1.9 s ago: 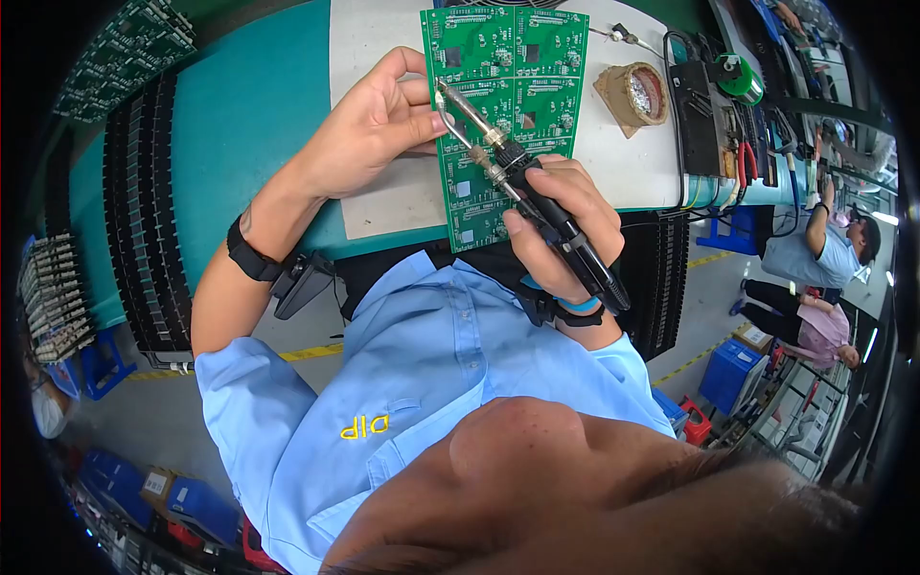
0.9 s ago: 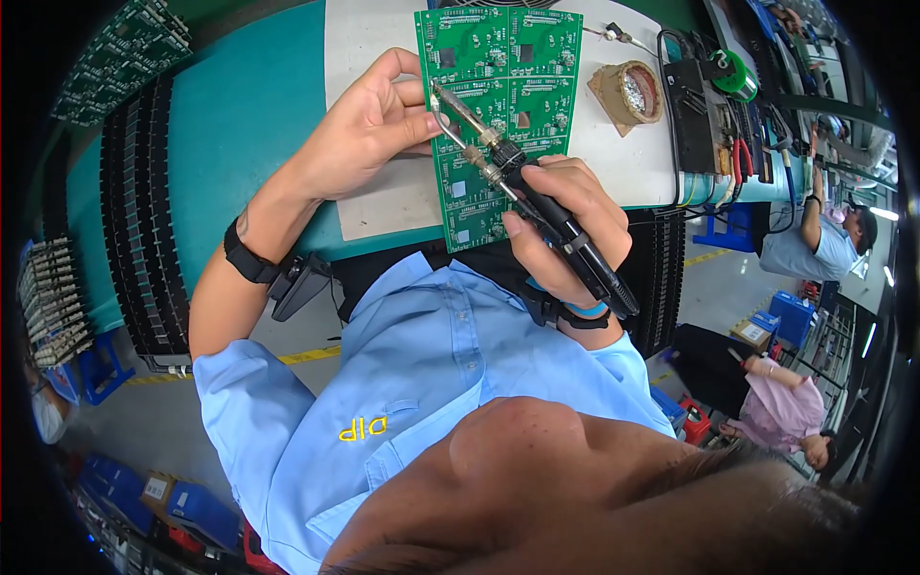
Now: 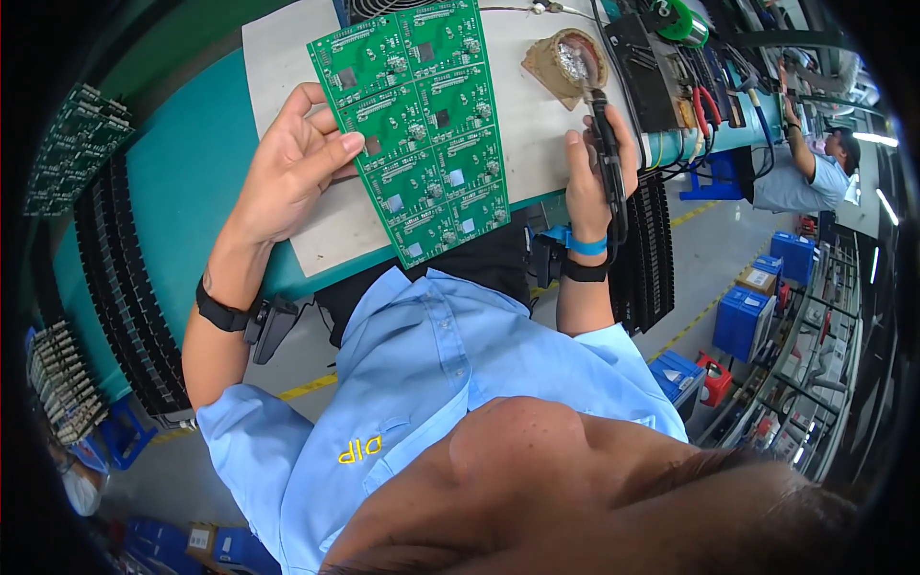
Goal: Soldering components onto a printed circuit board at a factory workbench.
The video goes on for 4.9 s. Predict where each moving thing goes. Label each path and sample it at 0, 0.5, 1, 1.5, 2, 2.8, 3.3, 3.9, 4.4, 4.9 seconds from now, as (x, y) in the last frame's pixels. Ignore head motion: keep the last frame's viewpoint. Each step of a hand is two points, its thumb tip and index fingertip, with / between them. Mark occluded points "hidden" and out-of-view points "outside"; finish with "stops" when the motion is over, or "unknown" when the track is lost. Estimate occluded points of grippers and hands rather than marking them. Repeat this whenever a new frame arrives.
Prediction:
black soldering iron with solder feed tube: (604, 151) (606, 102) (587, 174) (571, 167) (533, 187) (479, 198) (478, 199) (486, 199) stops
brown tape-roll cup of solder scraps: (569, 65) (572, 60) (522, 91) stops
right hand: (571, 136)/(607, 107) (577, 88)/(612, 55) (557, 171)/(590, 139) (546, 168)/(571, 133) (508, 204)/(535, 150) (452, 219)/(458, 169) (454, 216)/(458, 168) (462, 218)/(467, 169) (465, 214)/(468, 163) (470, 213)/(470, 164)

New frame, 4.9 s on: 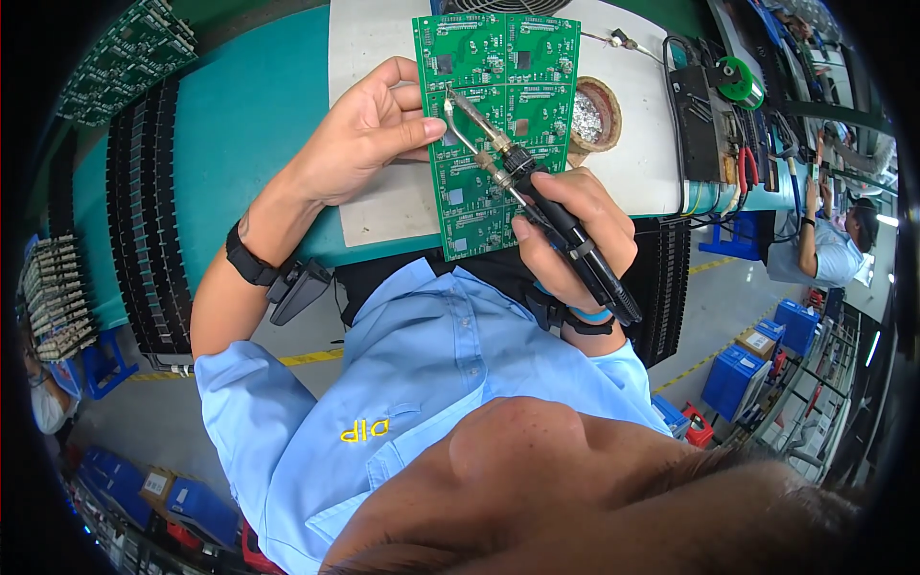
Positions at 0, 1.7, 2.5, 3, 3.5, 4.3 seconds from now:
black soldering iron with solder feed tube: (549, 210) (545, 209) (550, 210) (552, 205) (551, 205) (619, 206)
left hand: (441, 118)/(445, 85) (441, 126)/(457, 71) stops
right hand: (524, 219)/(539, 173) (516, 220)/(537, 178) (520, 223)/(542, 178) (523, 218)/(545, 172) (524, 216)/(544, 172) (591, 205)/(628, 178)

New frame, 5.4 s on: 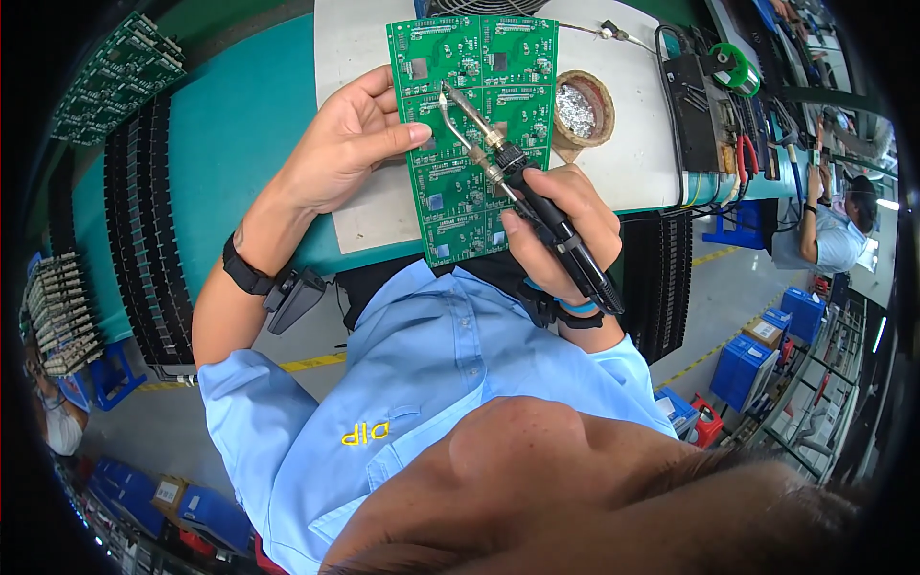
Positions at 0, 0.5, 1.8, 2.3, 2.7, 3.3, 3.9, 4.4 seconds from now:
black soldering iron with solder feed tube: (536, 203) hidden (590, 213) (539, 211) (543, 214) (549, 207) (548, 210) (596, 214)

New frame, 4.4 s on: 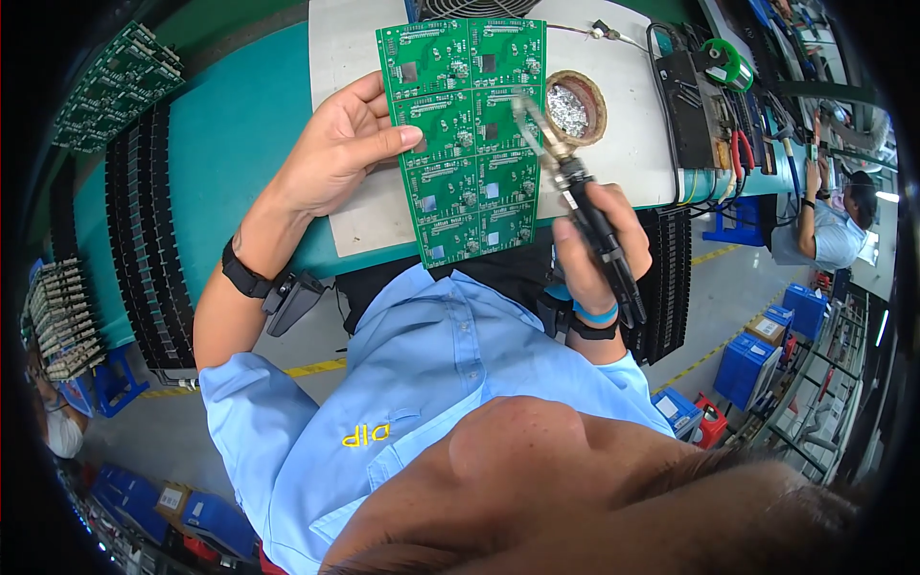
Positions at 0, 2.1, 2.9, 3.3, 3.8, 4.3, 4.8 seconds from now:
black soldering iron with solder feed tube: (588, 213) (550, 211) (605, 196) (587, 189) (563, 181) (548, 172) (620, 189)
right hand: (552, 223)/(583, 182) (521, 223)/(543, 176) (573, 201)/(607, 164) (552, 208)/(590, 170) (535, 193)/(559, 151) (520, 184)/(543, 139) (575, 199)/(611, 168)

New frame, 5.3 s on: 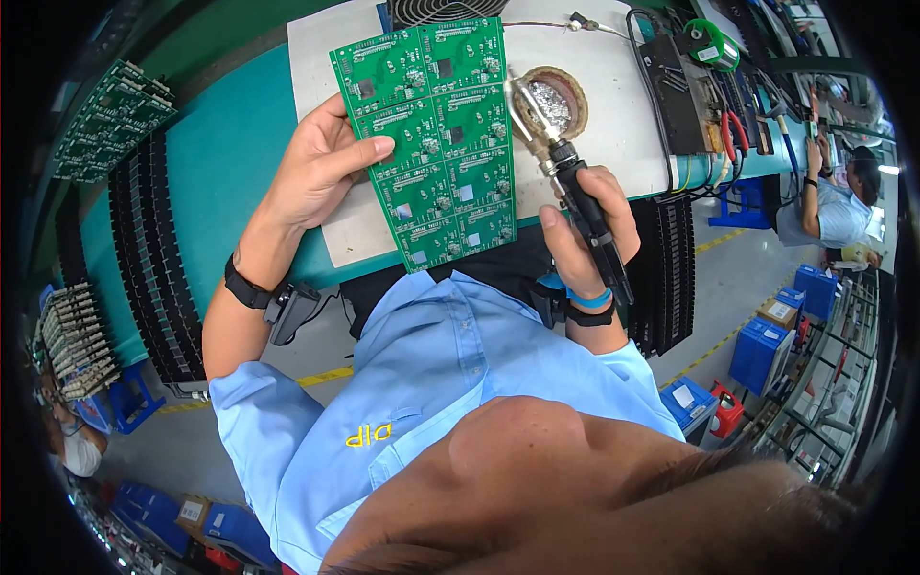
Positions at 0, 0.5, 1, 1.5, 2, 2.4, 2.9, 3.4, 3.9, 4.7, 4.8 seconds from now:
black soldering iron with solder feed tube: (576, 188) (540, 206) (536, 204) (531, 203) (537, 204) (534, 202) (594, 191) (546, 204) (536, 196) stops
right hand: (543, 209)/(580, 168) (511, 223)/(531, 181) (508, 221)/(528, 179) (506, 220)/(523, 175) (511, 223)/(528, 177) (510, 220)/(525, 174) (560, 204)/(587, 171) (519, 220)/(542, 178) (511, 215)/(527, 172) stops

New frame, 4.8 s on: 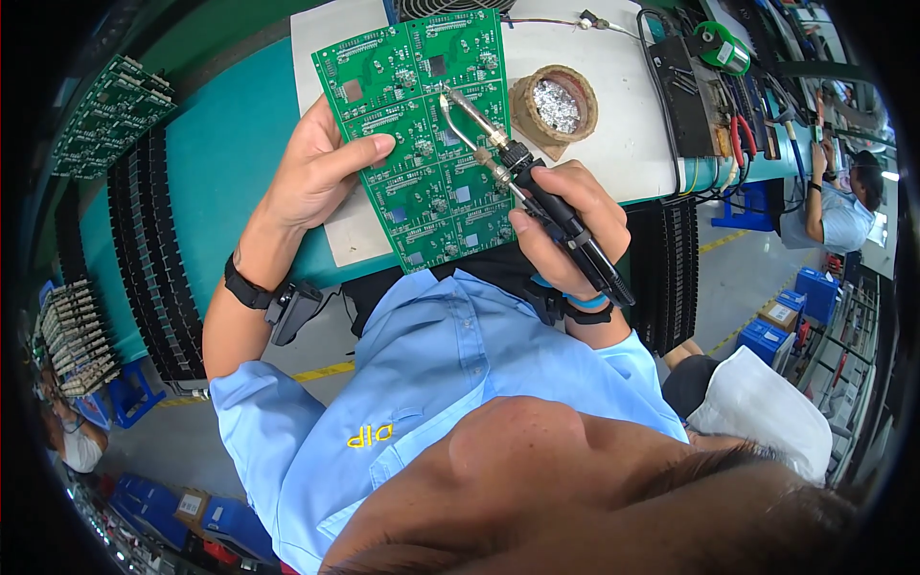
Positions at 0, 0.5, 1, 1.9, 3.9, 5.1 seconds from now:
black soldering iron with solder feed tube: (543, 198) (544, 201) (568, 205) (599, 189) (545, 199) (553, 196)
right hand: (517, 216)/(534, 169) (519, 220)/(535, 174) (543, 220)/(568, 177) (567, 193)/(595, 158) (519, 218)/(533, 177) (529, 216)/(546, 172)

